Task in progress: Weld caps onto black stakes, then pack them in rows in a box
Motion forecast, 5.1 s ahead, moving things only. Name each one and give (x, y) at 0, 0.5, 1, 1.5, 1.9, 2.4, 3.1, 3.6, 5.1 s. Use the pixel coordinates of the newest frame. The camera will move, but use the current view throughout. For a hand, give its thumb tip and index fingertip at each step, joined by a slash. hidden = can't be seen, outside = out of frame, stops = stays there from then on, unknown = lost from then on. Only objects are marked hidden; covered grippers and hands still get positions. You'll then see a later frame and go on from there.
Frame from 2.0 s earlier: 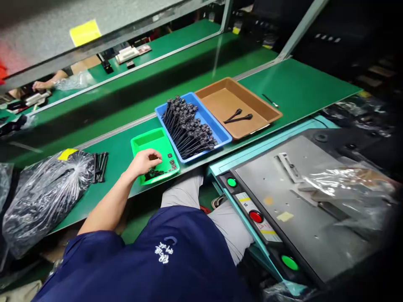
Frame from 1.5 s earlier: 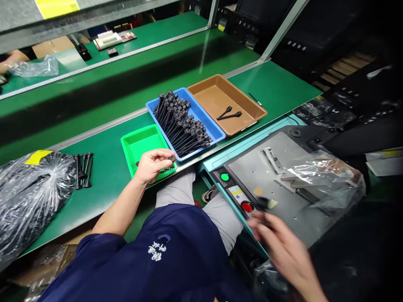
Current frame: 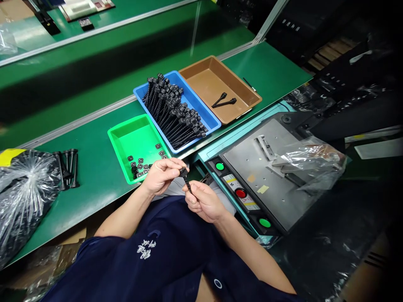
black plastic stake: (186, 180) (187, 181) (189, 180) (198, 181) (214, 178) (278, 183) (334, 165) (340, 154) (337, 158)
small black square cap: (183, 170) (184, 172) (187, 171) (197, 177) (214, 176) (281, 182) hidden hidden hidden
clear plastic film: (313, 164) (313, 164) (313, 164) (313, 164) (313, 164) (313, 164) (323, 152) (335, 139) (315, 144)
left hand: (180, 173)/(179, 169) (181, 176)/(180, 171) (184, 182)/(188, 173) (195, 188)/(196, 174) (214, 184)/(218, 172) (280, 187)/(282, 180) (345, 154)/(327, 144) (367, 136)/(358, 122) (327, 137)/(323, 129)
right hand: (191, 183)/(184, 189) (191, 184)/(185, 190) (193, 184)/(187, 190) (200, 183)/(193, 185) (213, 182)/(204, 176) (288, 188)/(278, 179) (334, 166)/(340, 159) (345, 148)/(347, 143) (324, 167)/(332, 155)

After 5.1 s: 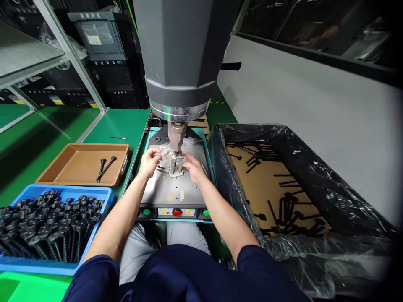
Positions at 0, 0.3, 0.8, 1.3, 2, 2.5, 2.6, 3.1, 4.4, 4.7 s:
left hand: (162, 156)/(159, 153) (161, 157)/(159, 155) (159, 158)/(157, 156) (157, 158)/(155, 157) (145, 210)/(136, 200) (145, 210)/(137, 199) (144, 210)/(138, 199) (143, 209)/(139, 201) (167, 154)/(163, 148) (167, 158)/(161, 149)
right hand: (184, 163)/(182, 154) (182, 168)/(180, 160) (183, 181)/(182, 175) (187, 188)/(185, 184) (208, 213)/(212, 200) (206, 212)/(212, 198) (206, 212)/(212, 198) (206, 212)/(212, 198) (175, 156)/(176, 149) (176, 163)/(176, 158)

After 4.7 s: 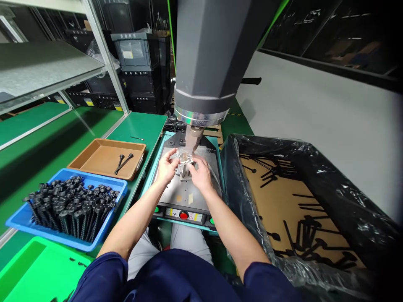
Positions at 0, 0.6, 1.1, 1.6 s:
black plastic stake: (190, 165) (170, 209) (118, 244) (88, 298)
small black square cap: hidden (176, 203) (123, 226) (99, 267)
clear plastic film: (184, 158) (189, 167) stops
left hand: (181, 159)/(177, 150) (171, 213)/(171, 203) (130, 251)/(137, 250) outside/(108, 291)
right hand: (189, 165)/(189, 161) (167, 213)/(176, 202) (119, 251)/(122, 243) (84, 290)/(91, 268)

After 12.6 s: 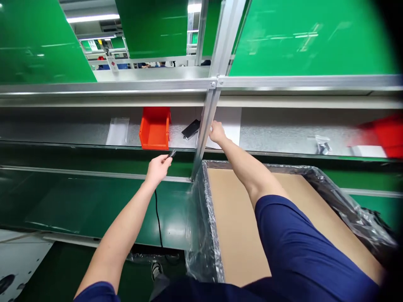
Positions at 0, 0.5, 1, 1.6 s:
black power cord with plug: (170, 156) (182, 140) stops
left hand: (171, 158)/(172, 158) (181, 142)/(182, 142) stops

